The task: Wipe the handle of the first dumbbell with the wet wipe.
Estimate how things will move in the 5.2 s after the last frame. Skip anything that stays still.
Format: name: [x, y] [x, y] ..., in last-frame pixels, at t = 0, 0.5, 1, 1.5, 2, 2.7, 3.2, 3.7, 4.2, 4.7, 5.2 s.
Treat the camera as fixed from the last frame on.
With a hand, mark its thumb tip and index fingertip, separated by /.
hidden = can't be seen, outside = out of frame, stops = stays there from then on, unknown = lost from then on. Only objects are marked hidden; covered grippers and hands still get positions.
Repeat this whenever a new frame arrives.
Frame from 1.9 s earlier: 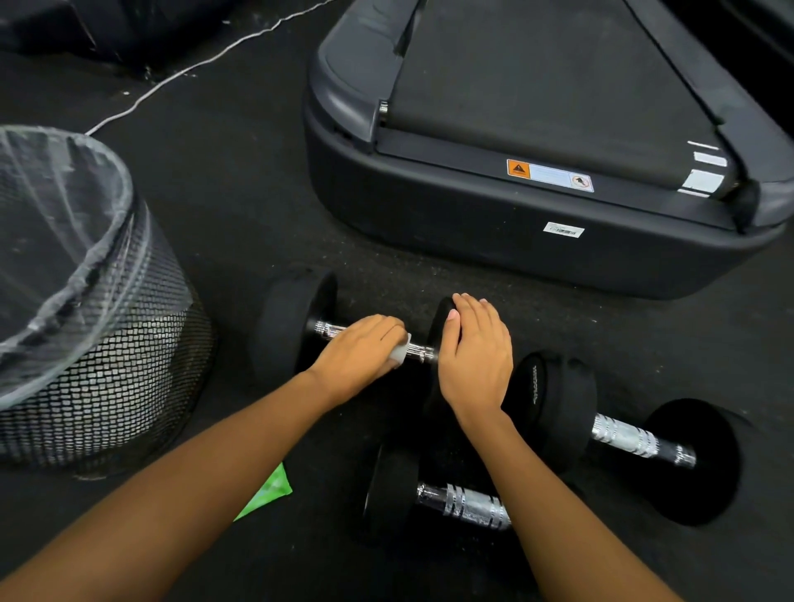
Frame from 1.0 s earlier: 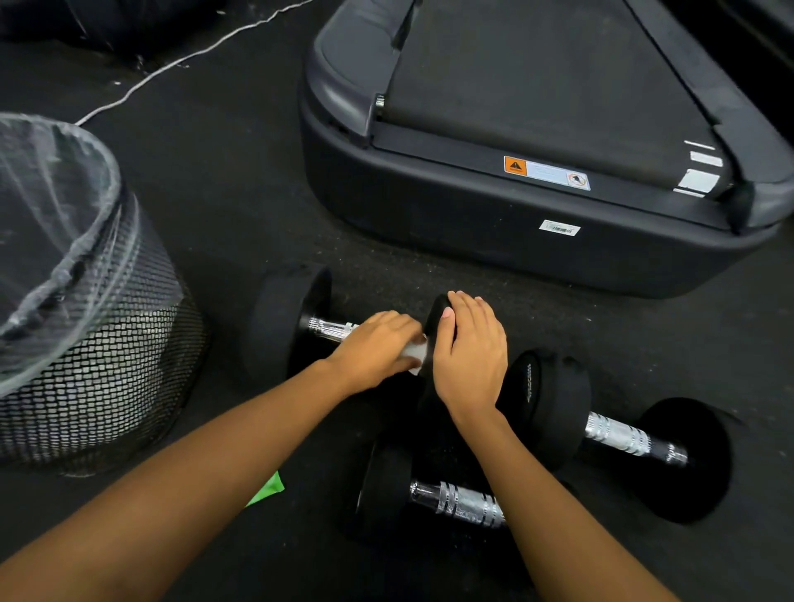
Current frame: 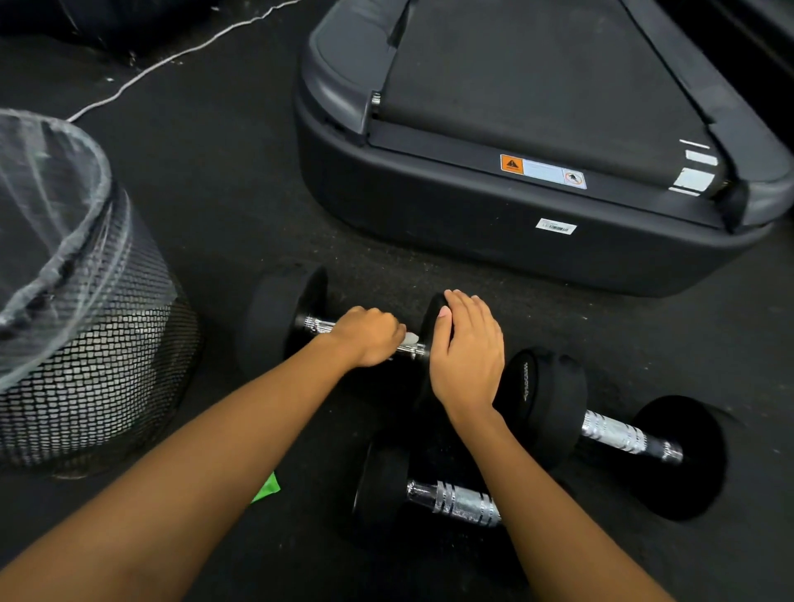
white wet wipe: [408, 339] [418, 342] [419, 344] [413, 350] [395, 351] [398, 338] [414, 345] [409, 352] [413, 356] [404, 346] [401, 343]
left hand: [407, 320]/[393, 339] [416, 328]/[403, 343] [419, 331]/[408, 342] [415, 341]/[416, 334] [392, 359]/[405, 332] [403, 333]/[395, 337] [413, 330]/[402, 345] [415, 353]/[420, 332] [406, 366]/[415, 343] [405, 332]/[410, 323] [402, 330]/[405, 328]

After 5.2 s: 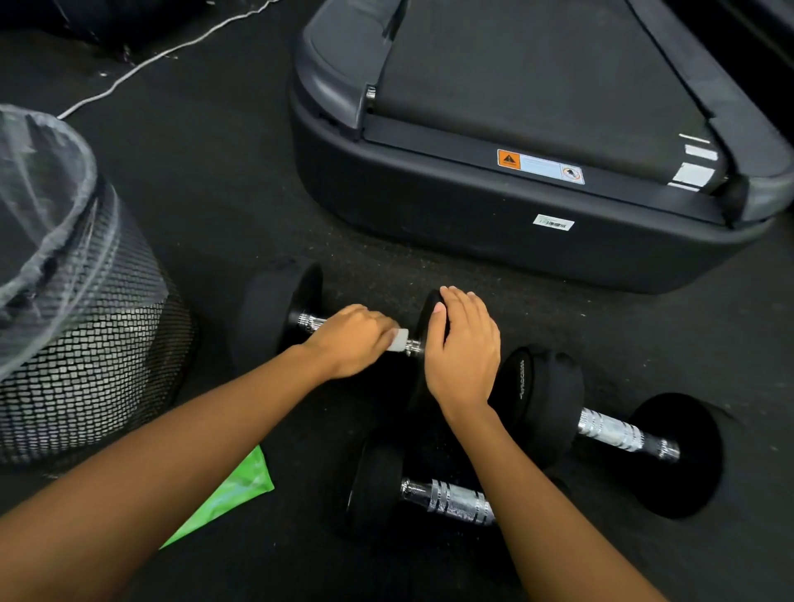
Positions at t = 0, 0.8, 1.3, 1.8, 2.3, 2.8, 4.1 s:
left hand: [397, 327]/[401, 325] [402, 347]/[412, 328] [375, 356]/[385, 335] [386, 336]/[394, 316] [396, 320]/[391, 327] [407, 320]/[393, 338] [376, 360]/[386, 338]

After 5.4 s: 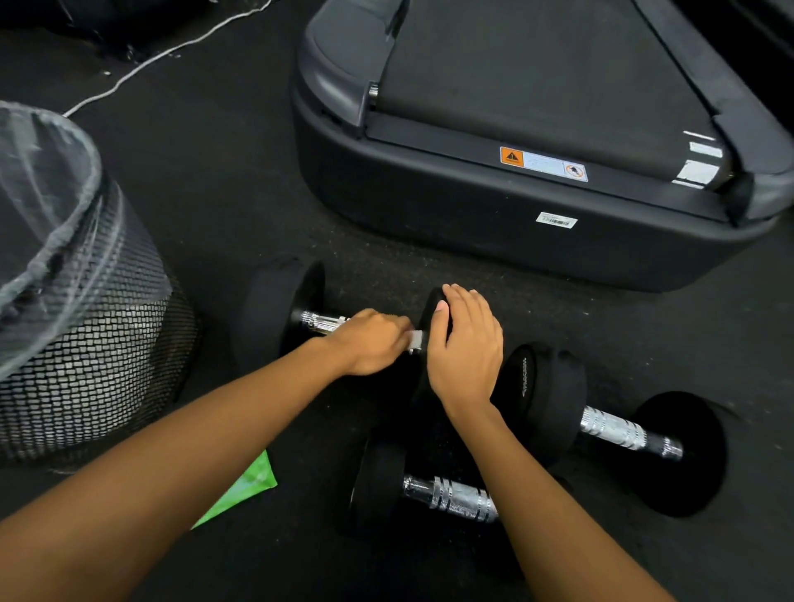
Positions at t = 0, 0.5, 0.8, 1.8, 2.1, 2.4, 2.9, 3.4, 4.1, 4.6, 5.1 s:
white wet wipe: [414, 340] [411, 345] [411, 351] [383, 341] [410, 336] [409, 336] [402, 336] [395, 345] [390, 336] [388, 344] [373, 331]
left hand: [413, 329]/[408, 334] [411, 340]/[411, 329] [408, 352]/[418, 327] [380, 342]/[394, 320] [407, 322]/[397, 337] [407, 323]/[396, 336] [400, 322]/[393, 333] [402, 345]/[409, 324] [395, 327]/[399, 315] [380, 347]/[400, 327] [365, 324]/[381, 315]

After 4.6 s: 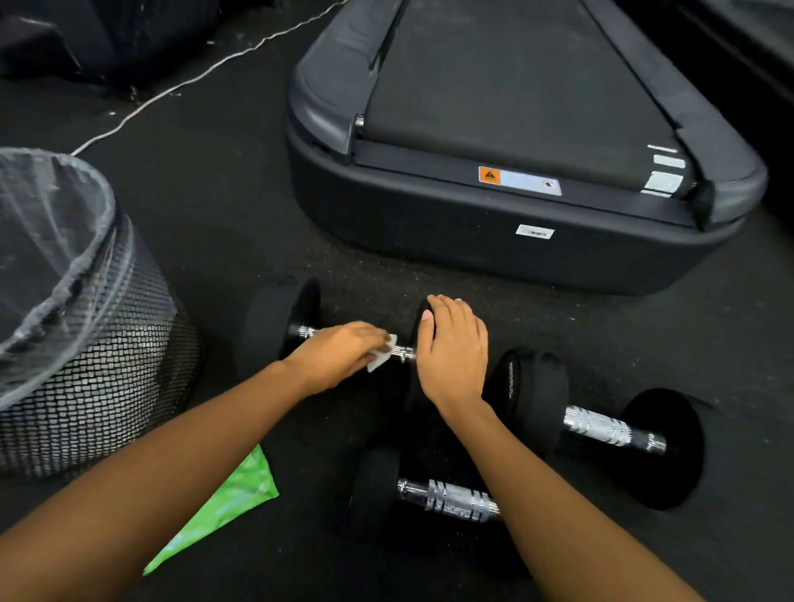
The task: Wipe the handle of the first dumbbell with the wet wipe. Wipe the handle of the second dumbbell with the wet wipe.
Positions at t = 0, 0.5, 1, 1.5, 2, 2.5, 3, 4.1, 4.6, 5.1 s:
white wet wipe: [381, 354] [366, 342] [465, 307] [618, 360] [572, 409] [558, 417] [561, 418] [577, 417] stops
left hand: [374, 356]/[392, 337] [359, 335]/[373, 326] [461, 310]/[476, 295] [613, 362]/[609, 321] [595, 365]/[590, 335] [573, 373]/[565, 343] [572, 373]/[564, 343] [572, 374]/[563, 346] [577, 375]/[560, 350] [570, 375]/[562, 348]
right hand: [429, 312]/[432, 298] [421, 309]/[426, 291] [485, 286]/[472, 304] [638, 364]/[634, 343] [590, 404]/[578, 387] [565, 409]/[553, 391] [558, 420]/[553, 391] [585, 414]/[577, 403] [580, 421]/[574, 394] [577, 439]/[579, 416]

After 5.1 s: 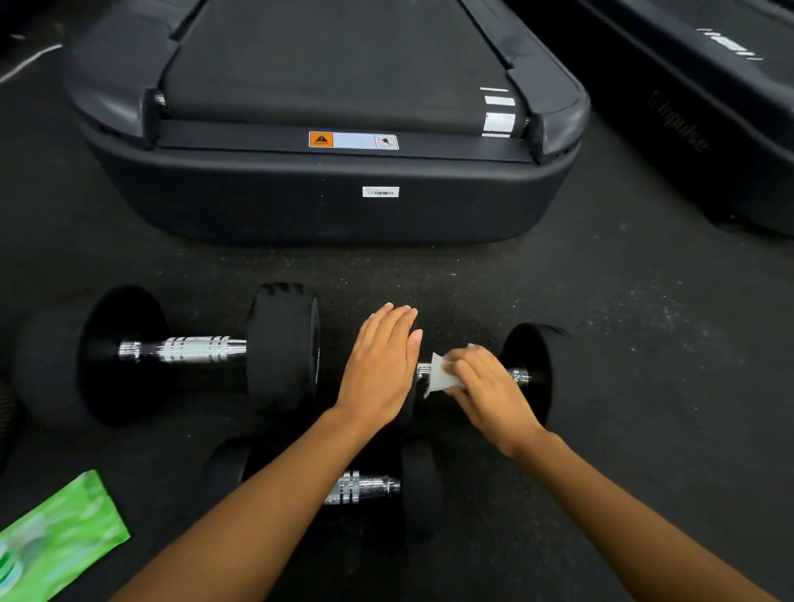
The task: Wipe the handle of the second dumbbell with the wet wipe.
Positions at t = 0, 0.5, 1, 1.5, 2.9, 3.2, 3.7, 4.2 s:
right hand: [447, 393]/[444, 369] [432, 362]/[420, 348] [442, 371]/[431, 351] [436, 358]/[426, 345] [443, 356]/[434, 352] [441, 371]/[432, 353] [435, 376]/[430, 354] [447, 373]/[440, 353]

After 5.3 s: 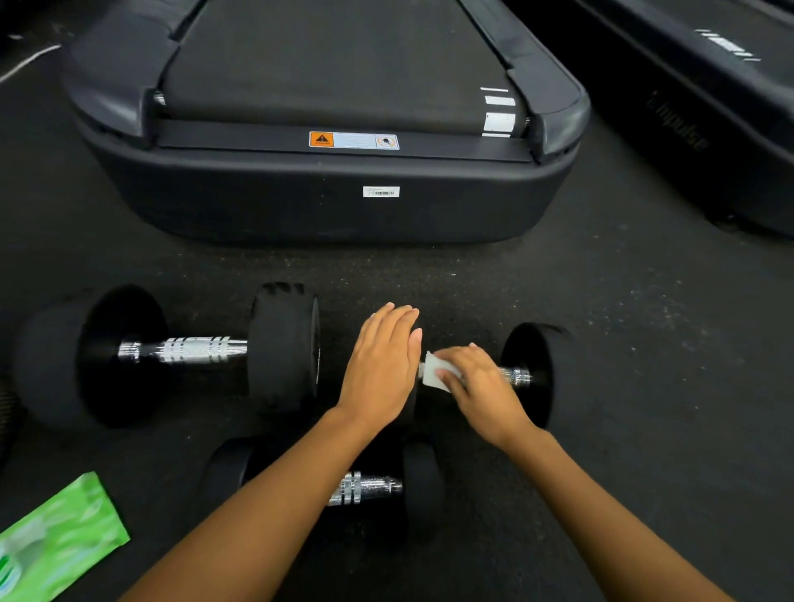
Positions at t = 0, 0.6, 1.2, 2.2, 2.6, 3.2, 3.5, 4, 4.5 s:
white wet wipe: [438, 371] [426, 377] [426, 369] [429, 374] [425, 378] [428, 371] [427, 367] [461, 376] [448, 374]
right hand: [440, 368]/[435, 348] [429, 371]/[417, 352] [431, 359]/[424, 360] [425, 385]/[425, 364] [424, 379]/[417, 359] [426, 360]/[419, 360] [426, 358]/[424, 366] [459, 375]/[458, 358] [451, 377]/[441, 356]

